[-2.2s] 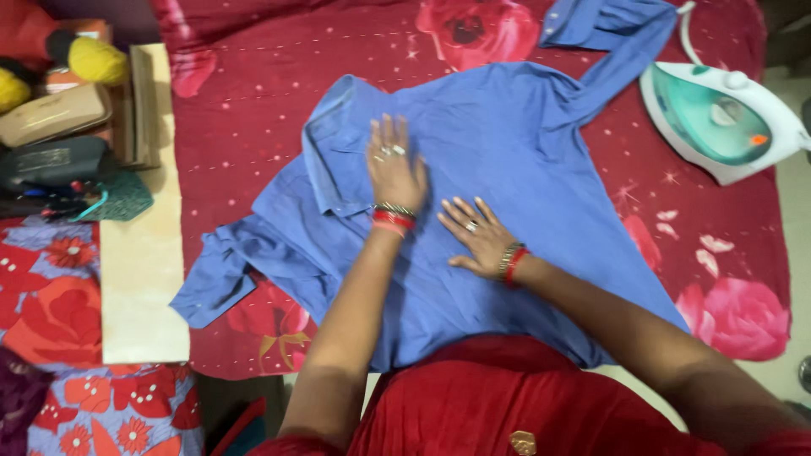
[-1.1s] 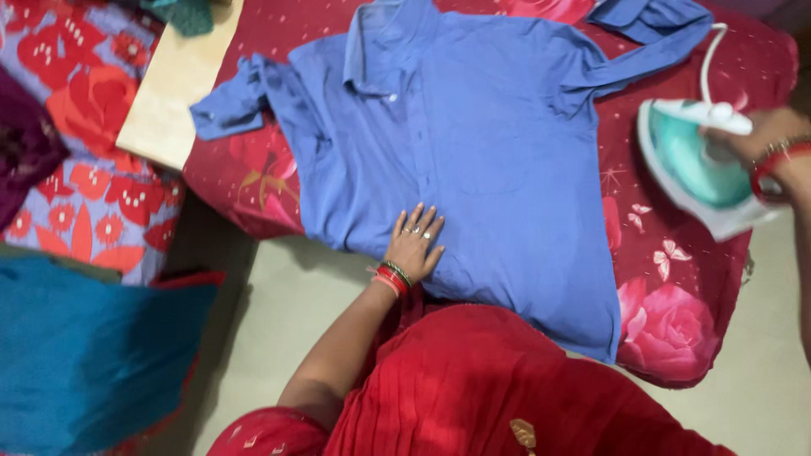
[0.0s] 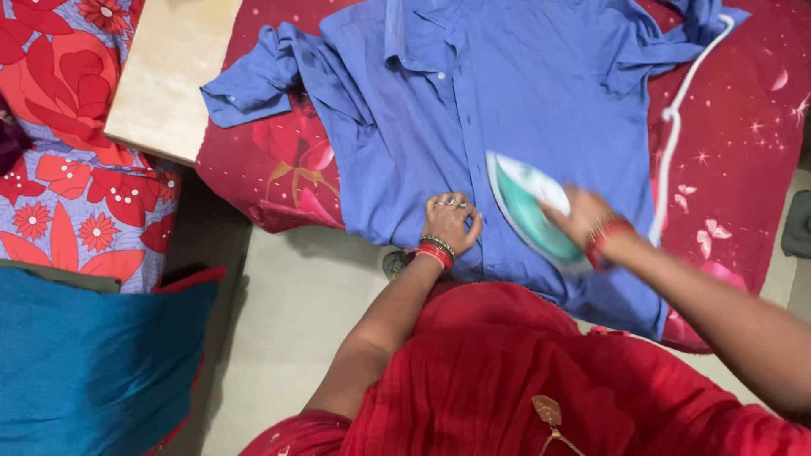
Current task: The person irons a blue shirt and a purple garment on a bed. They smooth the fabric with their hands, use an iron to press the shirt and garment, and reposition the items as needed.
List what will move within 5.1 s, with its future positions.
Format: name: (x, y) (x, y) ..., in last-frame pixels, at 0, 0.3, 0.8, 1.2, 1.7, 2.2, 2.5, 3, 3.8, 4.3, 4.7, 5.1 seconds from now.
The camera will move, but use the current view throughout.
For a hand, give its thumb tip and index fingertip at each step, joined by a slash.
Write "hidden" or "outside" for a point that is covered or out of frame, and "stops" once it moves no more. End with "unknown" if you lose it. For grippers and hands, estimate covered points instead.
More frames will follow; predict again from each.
white and teal iron: (539, 212) (515, 145) (567, 237) (557, 205) (539, 182) (558, 223) (531, 146) (601, 229) (629, 209) (578, 95) (660, 211) (669, 100)
left hand: (480, 217)/(472, 216) (478, 222)/(474, 221) (377, 226)/(332, 216) (390, 243)/(383, 240) (362, 260)/(358, 256) (372, 208)/(347, 190) (489, 207)/(478, 177) (524, 162)/(532, 145) (539, 158)/(529, 110) (537, 154)/(516, 103) (563, 149)/(553, 109) (560, 150)/(550, 110)
right hand: (541, 205)/(554, 197) (516, 128)/(531, 130) (568, 236)/(589, 224) (556, 192)/(575, 192) (538, 169)/(554, 179) (549, 219)/(568, 218) (525, 134)/(549, 135) (589, 229)/(614, 222) (620, 217)/(638, 213) (559, 82)/(587, 82) (653, 216)/(680, 216) (651, 91)/(664, 92)

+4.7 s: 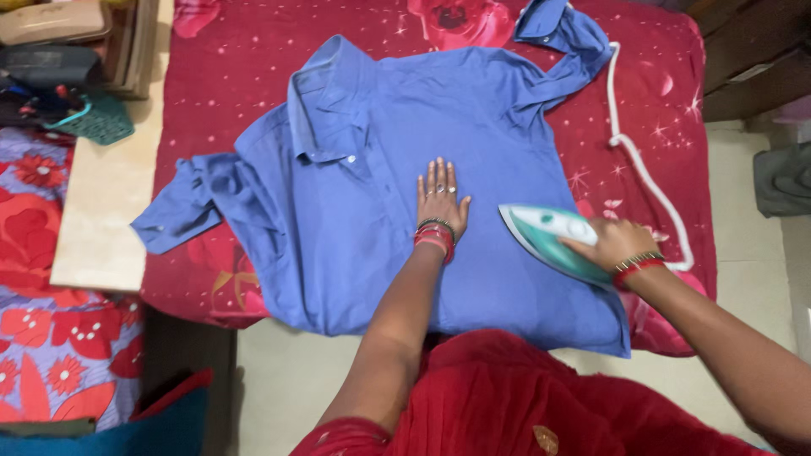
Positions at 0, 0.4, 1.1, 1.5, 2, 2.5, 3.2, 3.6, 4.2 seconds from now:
white and teal iron: (560, 242) (532, 139) (485, 127) (510, 215) (414, 172) (442, 219) (384, 98) (380, 57) (380, 64)
left hand: (468, 195)/(447, 162) (465, 196)/(444, 163) (437, 203)/(415, 168) (389, 243)/(360, 205) (385, 251)/(357, 216) (390, 252)/(367, 213) (395, 252)/(397, 229) (393, 257)/(397, 232) (389, 257)/(392, 233)
right hand: (564, 241)/(592, 232) (525, 128)/(541, 123) (477, 114)/(505, 104) (509, 217)/(528, 208) (394, 154)/(422, 160) (433, 209)/(456, 209) (368, 52)/(376, 68) outside/(380, 3) (354, 12)/(373, 40)

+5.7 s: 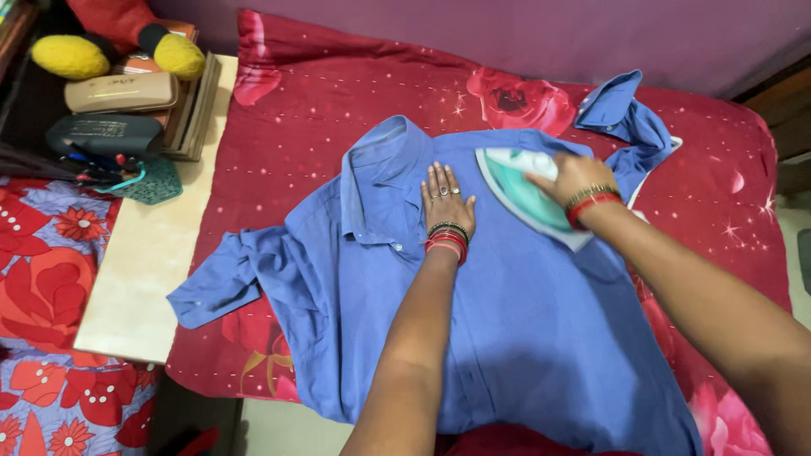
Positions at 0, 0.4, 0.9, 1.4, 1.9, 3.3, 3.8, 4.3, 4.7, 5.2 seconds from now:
white and teal iron: (535, 191) (526, 163) (510, 131) (546, 268) (520, 189) (517, 316) (459, 211) (482, 256) (475, 240) (537, 295)
left hand: (472, 196)/(444, 167) (472, 197)/(445, 167) (480, 210)/(451, 177) (500, 332)/(473, 288) (497, 332)/(472, 288) (425, 352)/(403, 319) (418, 350)/(402, 319) (418, 351)/(402, 319) (410, 354)/(394, 326) (408, 352)/(399, 329)
right hand: (526, 176)/(556, 166) (516, 141)/(545, 133) (502, 108)/(531, 103) (555, 275)/(583, 268) (531, 189)/(560, 180) (498, 355)/(517, 351) (427, 227)/(456, 225) (453, 286)/(473, 278) (446, 269)/(469, 266) (531, 344)/(552, 329)

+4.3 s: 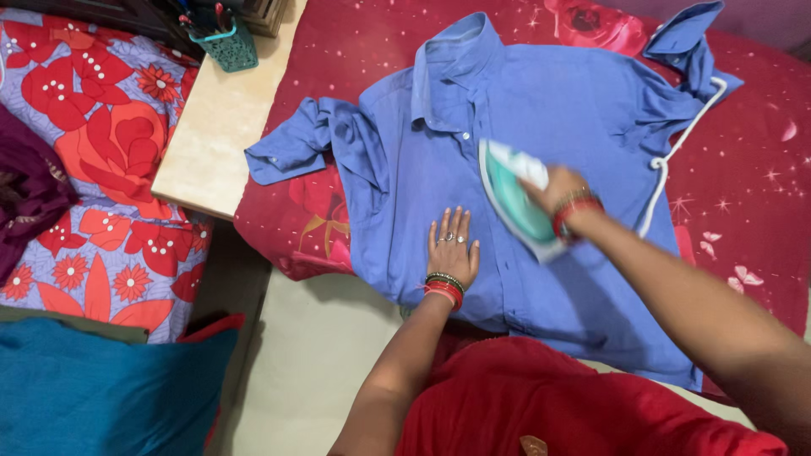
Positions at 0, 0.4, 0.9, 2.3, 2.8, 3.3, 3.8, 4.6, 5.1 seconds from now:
blue button-up shirt: (509, 209) (509, 209) (509, 209) (509, 209) (509, 209) (505, 214) (516, 212) (508, 188) (527, 127)
white and teal iron: (522, 198) (518, 184) (576, 242) (641, 311) (640, 160) (707, 238) (741, 215) stops
left hand: (475, 242)/(464, 211) (469, 242)/(458, 214) (470, 236)/(463, 216) (576, 209)/(562, 171) (573, 204)/(561, 165) (394, 217)/(368, 209) (397, 179)/(366, 185) (339, 96)/(334, 86) outside
right hand: (520, 182)/(536, 183) (514, 170)/(533, 173) (587, 241)/(605, 237) (682, 322)/(699, 314) (666, 147)/(697, 147) (741, 230)/(775, 238) (611, 200)/(621, 197) (597, 60)/(607, 50) unknown

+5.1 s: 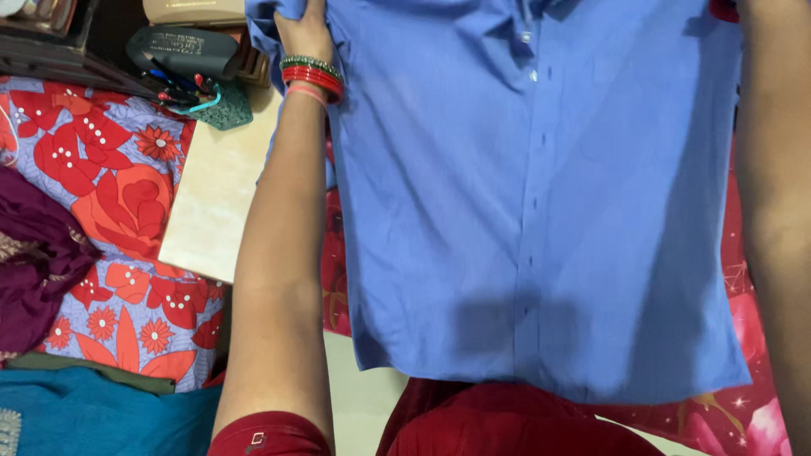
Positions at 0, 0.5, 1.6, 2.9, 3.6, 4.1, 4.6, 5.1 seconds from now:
blue button-up shirt: (539, 165) (536, 175) (530, 187) (512, 155) stops
white and teal iron: (801, 242) (801, 242) (801, 242) (687, 247) (581, 89) (578, 210) (585, 267) (613, 174)
left hand: outside (340, 93)/(322, 79) (532, 362)/(539, 347) (547, 351)/(547, 340) (544, 337)/(543, 327) (489, 215)/(467, 171) (489, 219)/(474, 179) (537, 216)/(511, 175)

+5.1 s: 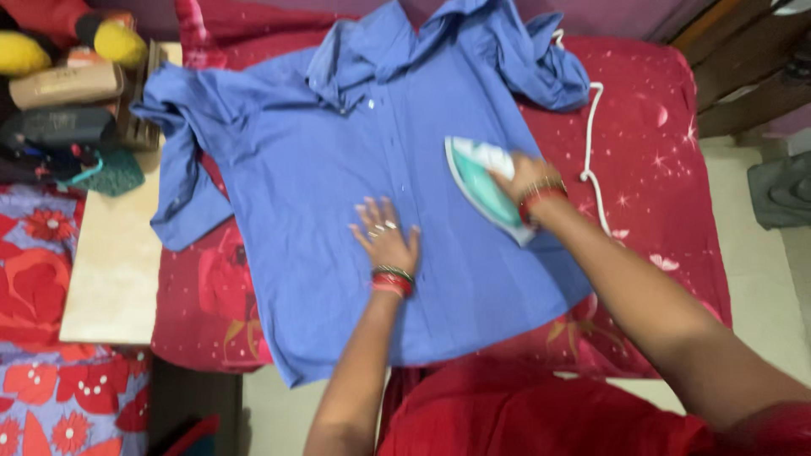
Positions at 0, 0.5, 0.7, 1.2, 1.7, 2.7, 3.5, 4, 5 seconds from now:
white and teal iron: (490, 186) (545, 224) (572, 297) (553, 185) (593, 315) (326, 154) (281, 177) (311, 304) (330, 203)
left hand: (420, 228)/(389, 198) (493, 247)/(468, 208) (491, 250)/(469, 214) (501, 297)/(491, 256) (388, 329)/(383, 316) (269, 342)/(272, 344) (264, 337)/(265, 343) (195, 298)/(218, 321) (277, 262)/(257, 234)
right hand: (493, 173)/(513, 167) (546, 211)/(560, 215) (580, 292)/(600, 290) (554, 173)/(570, 174) (594, 321)/(609, 315) (300, 149)/(331, 139) (247, 171)/(281, 157) (293, 317)/(322, 288) (313, 188)/(341, 182)

